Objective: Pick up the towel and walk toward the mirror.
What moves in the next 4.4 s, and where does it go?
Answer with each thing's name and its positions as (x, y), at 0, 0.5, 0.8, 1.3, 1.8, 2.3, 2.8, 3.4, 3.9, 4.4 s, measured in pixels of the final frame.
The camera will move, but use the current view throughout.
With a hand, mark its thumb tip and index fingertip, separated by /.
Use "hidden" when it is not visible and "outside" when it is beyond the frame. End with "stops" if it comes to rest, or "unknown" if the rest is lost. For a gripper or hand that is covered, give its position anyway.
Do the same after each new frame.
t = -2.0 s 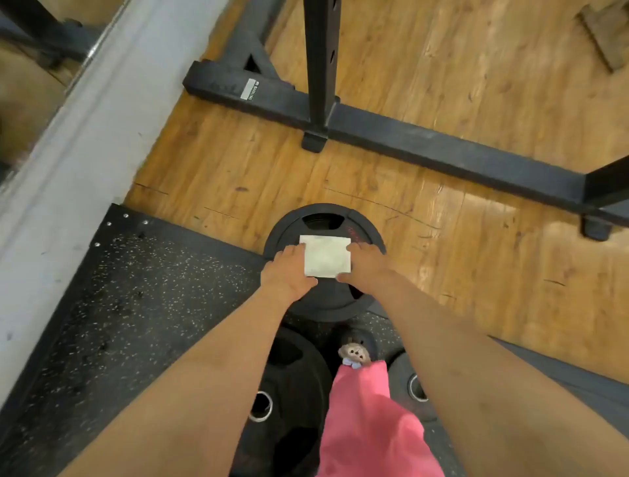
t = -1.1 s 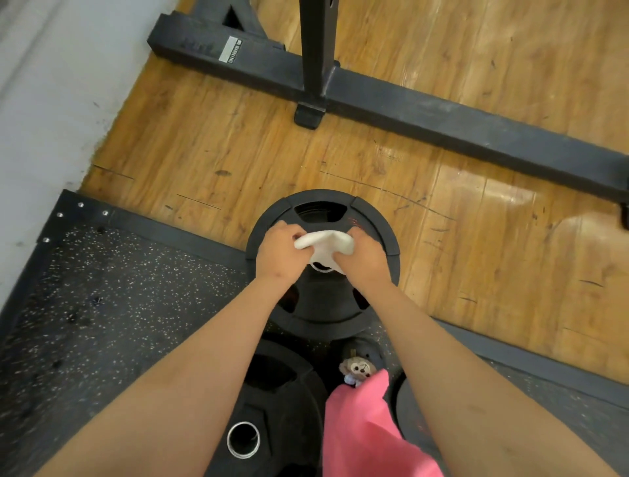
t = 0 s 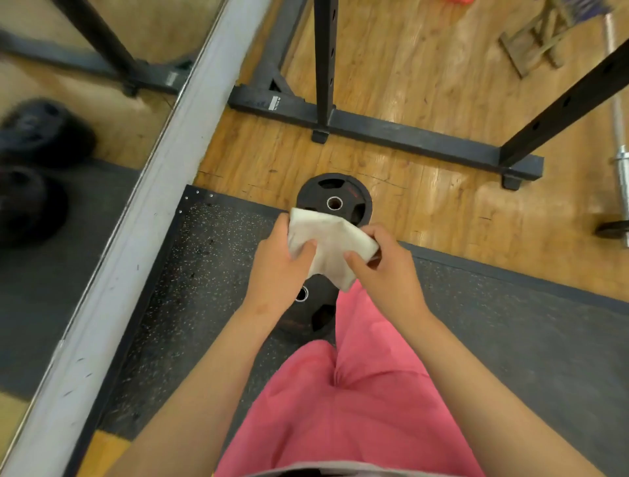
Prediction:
white folded towel: (330, 243) (338, 395) (361, 400) (284, 442) outside outside outside hidden hidden hidden
left hand: (311, 240)/(304, 228) (367, 461)/(337, 375) (383, 417)/(384, 367) (296, 440)/(298, 428) outside outside outside unknown
right hand: (345, 253)/(351, 242) (348, 401)/(354, 396) (377, 409)/(363, 417) (427, 386)/(426, 394) outside outside outside unknown

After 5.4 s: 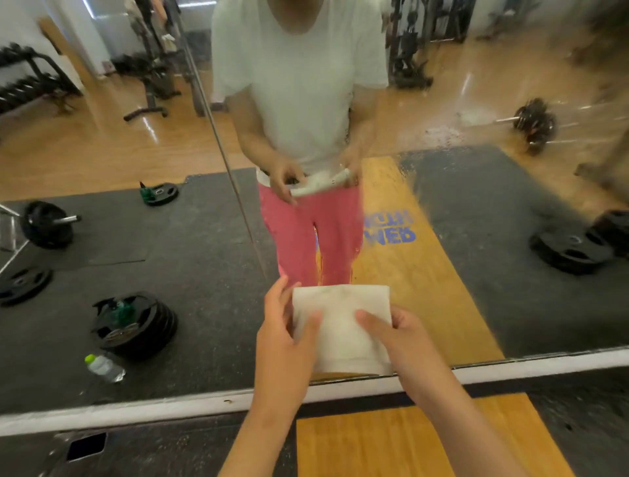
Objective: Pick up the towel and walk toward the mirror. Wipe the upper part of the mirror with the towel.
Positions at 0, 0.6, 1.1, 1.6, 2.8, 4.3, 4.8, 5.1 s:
white folded towel: (341, 329) (334, 276) (326, 160) (325, 113) outside hidden hidden hidden
left hand: (320, 307)/(296, 272) (330, 261)/(339, 249) (329, 78)/(324, 30) (313, 11)/outside unknown
right hand: (356, 312)/(347, 310) (368, 256)/(366, 239) (330, 122)/(340, 129) (314, 19)/(334, 76) outside unknown

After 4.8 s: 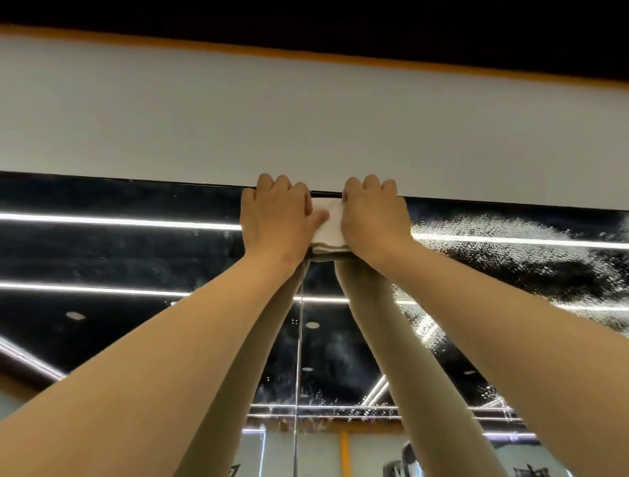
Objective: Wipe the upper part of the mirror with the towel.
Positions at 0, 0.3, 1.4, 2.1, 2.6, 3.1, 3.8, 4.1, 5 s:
white folded towel: (329, 224) (357, 223) (337, 204) (339, 206) (327, 202) (308, 198) (318, 201) (338, 201) (324, 197)
left hand: (326, 202)/(305, 202) (300, 209)/(304, 202) (283, 224)/(263, 192) (283, 224)/(263, 192) (284, 223)/(262, 191) (284, 224)/(263, 192) (286, 224)/(264, 192) (284, 224)/(265, 193) (287, 225)/(264, 200)
right hand: (350, 205)/(348, 189) (318, 210)/(331, 193) (304, 200)/(315, 176) (318, 193)/(339, 182) (320, 190)/(337, 208) (317, 198)/(320, 176) (317, 182)/(329, 181) (345, 180)/(351, 181) (332, 181)/(339, 183)

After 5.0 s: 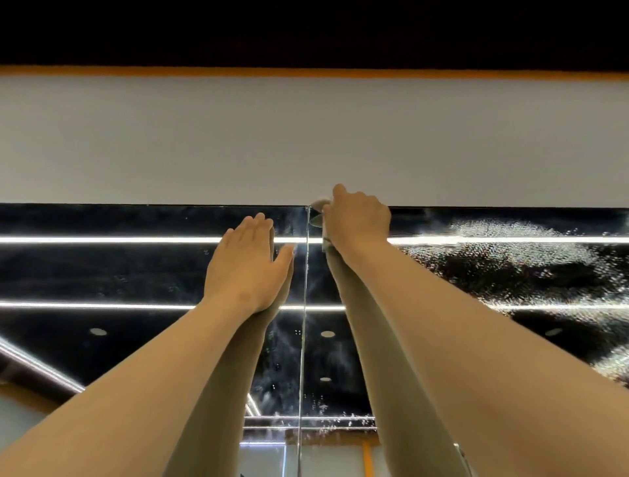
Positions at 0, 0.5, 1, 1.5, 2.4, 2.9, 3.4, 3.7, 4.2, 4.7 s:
white folded towel: (325, 211) (381, 211) (476, 215) (489, 218) (438, 217) (491, 213) (612, 216) (616, 217) (570, 216) (563, 216)
left hand: (290, 240)/(268, 218) (284, 243)/(268, 217) (369, 244)/(361, 222) (342, 250)/(347, 267) (345, 256)/(336, 246) (491, 267)/(462, 234) (612, 273)/(561, 252) (620, 288)/(550, 270) (608, 289)/(556, 268) (613, 288)/(553, 265)
right hand: (332, 196)/(339, 197) (387, 193)/(396, 195) (488, 201)/(494, 209) (506, 215)/(507, 210) (449, 207)/(449, 205) (504, 213)/(500, 198) outside/(625, 200) outside/(626, 200) (584, 206)/(580, 204) (571, 206)/(572, 206)

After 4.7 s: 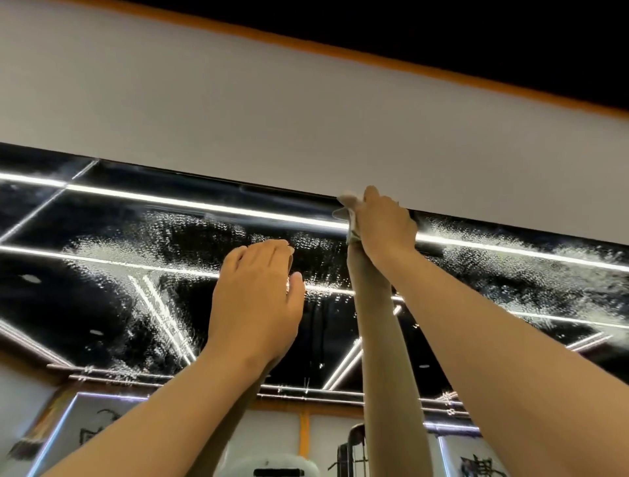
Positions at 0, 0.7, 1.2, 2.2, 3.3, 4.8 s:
white folded towel: (355, 208) (492, 229) (563, 245) (489, 232) (611, 251) outside
left hand: (297, 271)/(291, 247) (355, 255)/(334, 223) (478, 292)/(444, 266) (467, 292)/(434, 272) outside/(597, 303) outside
right hand: (359, 199)/(366, 200) (501, 222)/(508, 227) (576, 239)/(578, 240) (502, 222)/(502, 227) (621, 245)/(623, 246) outside

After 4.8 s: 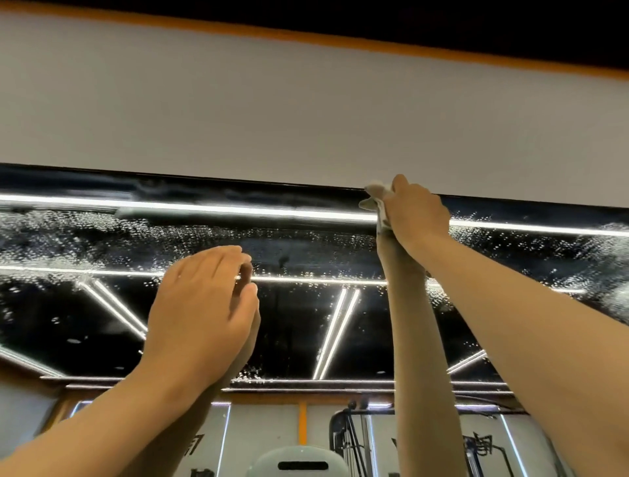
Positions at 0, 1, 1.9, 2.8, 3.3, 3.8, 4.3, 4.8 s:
white folded towel: (382, 200) (522, 209) (529, 208) (570, 212) (617, 213) outside outside outside
left hand: (248, 286)/(244, 266) (498, 290)/(460, 261) (491, 292)/(460, 273) (499, 296)/(463, 273) outside/(607, 276) outside outside outside
right hand: (393, 189)/(397, 192) (536, 200)/(537, 200) (529, 192)/(541, 206) (577, 199)/(587, 208) (624, 207)/outside outside outside outside

